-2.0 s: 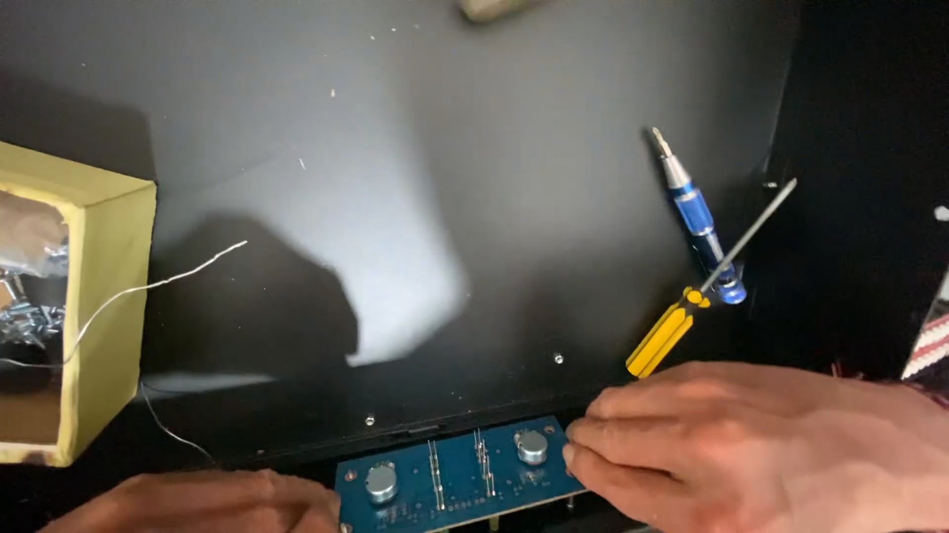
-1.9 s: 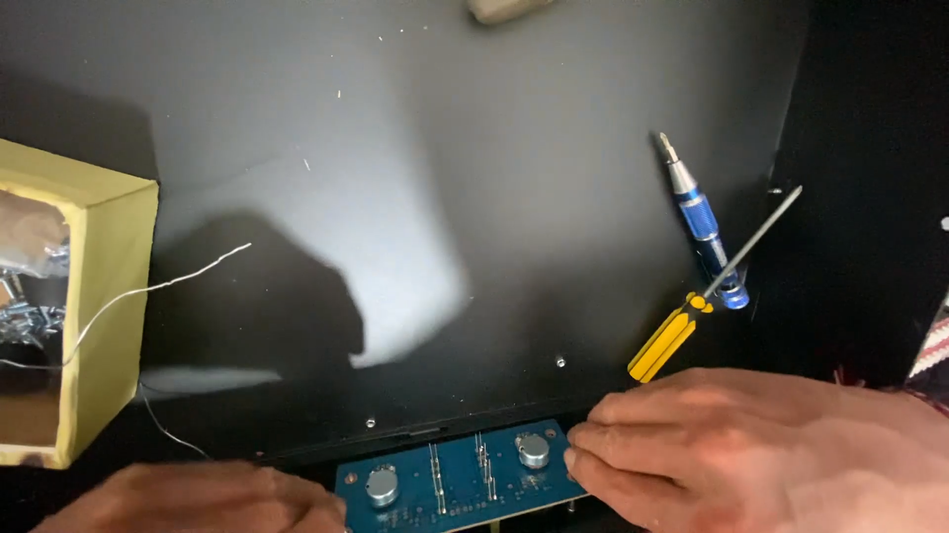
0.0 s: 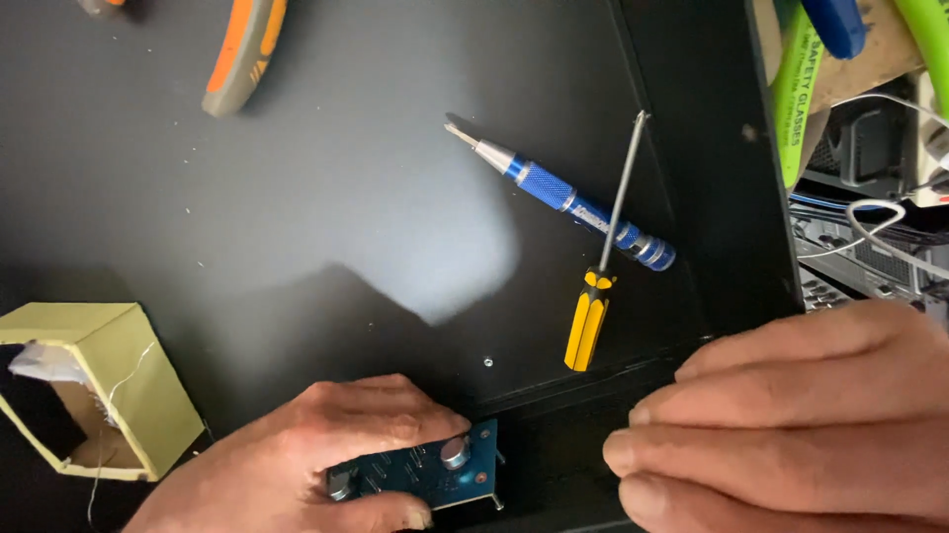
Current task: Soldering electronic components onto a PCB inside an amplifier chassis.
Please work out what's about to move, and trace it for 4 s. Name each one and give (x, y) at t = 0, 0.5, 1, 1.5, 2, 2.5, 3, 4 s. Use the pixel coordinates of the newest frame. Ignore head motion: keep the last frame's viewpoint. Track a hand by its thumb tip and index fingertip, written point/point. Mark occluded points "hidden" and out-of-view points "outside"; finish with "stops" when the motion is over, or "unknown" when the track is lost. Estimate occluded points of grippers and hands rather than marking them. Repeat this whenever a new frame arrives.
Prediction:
blue circuit board: (408, 472) (380, 483) (375, 487) (393, 487) (395, 486) (401, 497) (406, 493) (379, 501)
left hand: (441, 514)/(473, 448) (409, 518)/(438, 470) (392, 518)/(421, 483) (378, 524)/(408, 491) (370, 519)/(429, 488) (394, 517)/(459, 491) (419, 514)/(463, 472) outside/(435, 506)

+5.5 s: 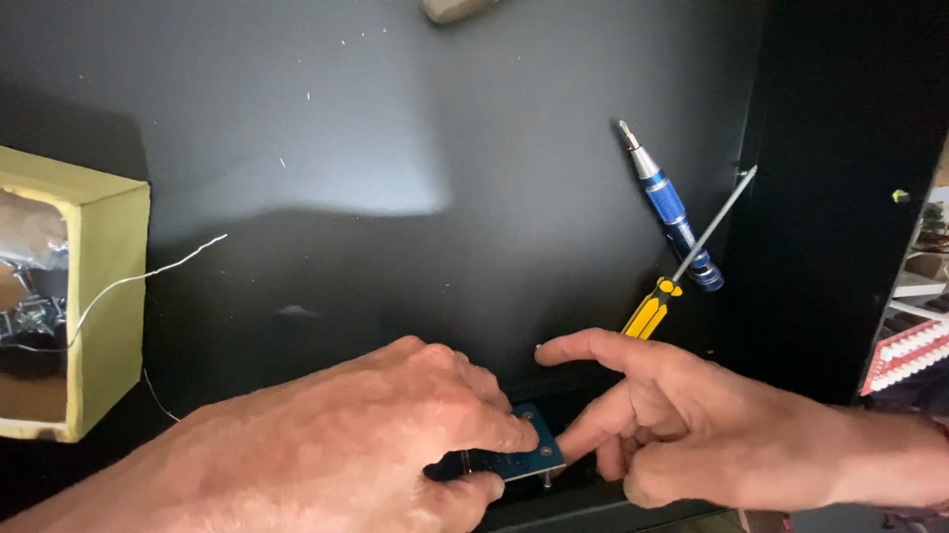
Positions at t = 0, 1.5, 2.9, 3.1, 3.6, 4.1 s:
blue circuit board: (463, 462) (444, 476) hidden hidden hidden hidden
left hand: (486, 474)/(527, 468) (450, 465)/(537, 458) outside outside outside outside
right hand: (631, 486)/(536, 358) outside/(577, 511) outside/(563, 479) outside/(561, 474) outside/(565, 473) (621, 505)/(570, 430)

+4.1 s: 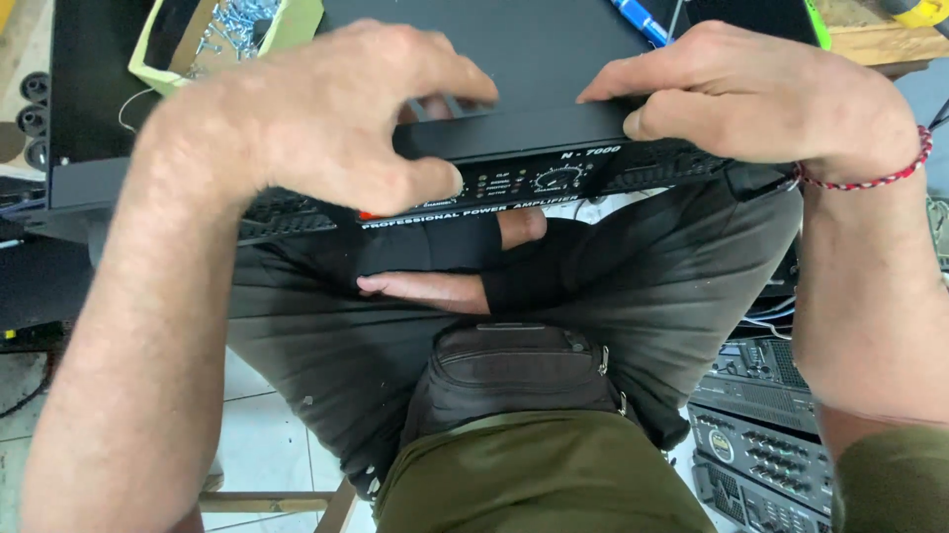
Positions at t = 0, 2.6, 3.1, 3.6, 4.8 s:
blue circuit board: hidden (503, 120) (495, 181) stops
orange soldering iron: hidden (746, 182) (683, 154) (661, 101) (656, 93)
left hand: (444, 176)/(487, 106) outside/(502, 66) (509, 78)/(538, 93) (514, 88)/(543, 97) (512, 84)/(541, 76)
right hand: (636, 114)/(587, 113) (790, 202)/(732, 114) (725, 175)/(671, 103) (696, 121)/(645, 63) (683, 117)/(642, 54)

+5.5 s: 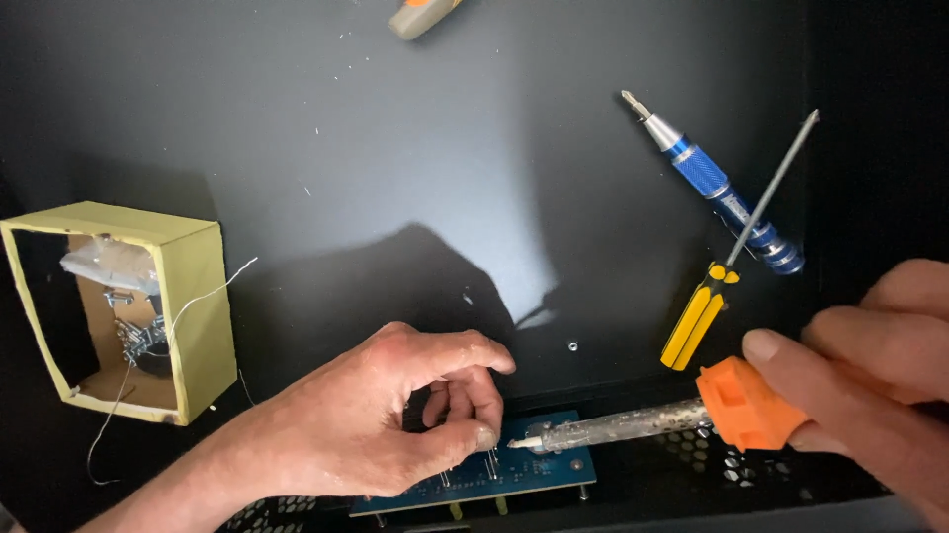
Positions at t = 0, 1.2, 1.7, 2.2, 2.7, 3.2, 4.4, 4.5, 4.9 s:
orange soldering iron: (738, 407) (891, 159) (883, 236) (868, 380) (767, 400) (710, 424) (689, 427) stops
left hand: (476, 422)/(519, 395) (384, 324)/(409, 308) (343, 353)/(341, 333) (473, 529)/(497, 464) (473, 484)/(513, 447) (452, 447)/(502, 421) (468, 439)/(525, 414) (472, 441)/(522, 420) (476, 442)/(522, 430)
right hand: (795, 430)/(749, 331) (922, 197)/(894, 141) unknown

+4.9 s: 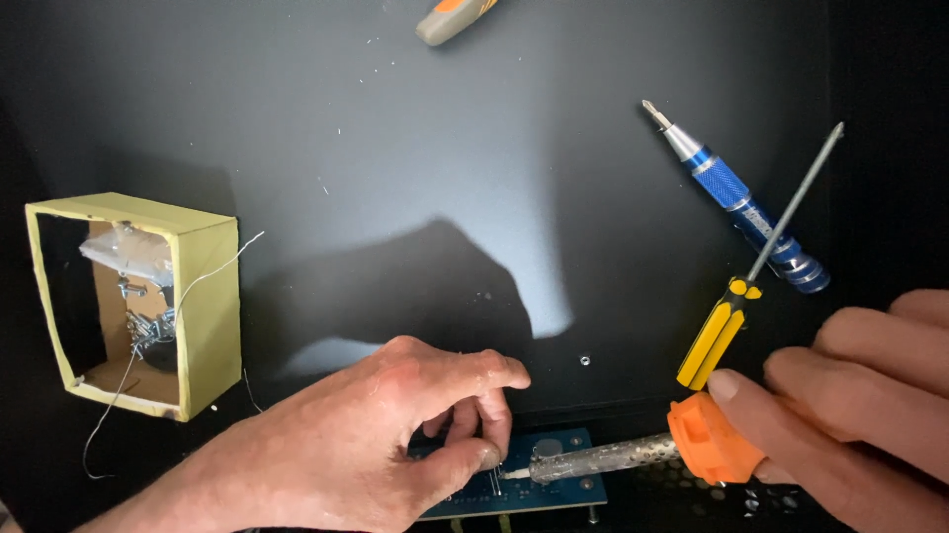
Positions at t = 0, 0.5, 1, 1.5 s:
left hand: (484, 438)/(532, 428) (478, 446)/(510, 451) (478, 448)/(520, 424) (485, 452)/(522, 437)
right hand: (750, 450)/(705, 373) (757, 464)/(707, 373) (770, 471)/(729, 387) (784, 452)/(733, 388)

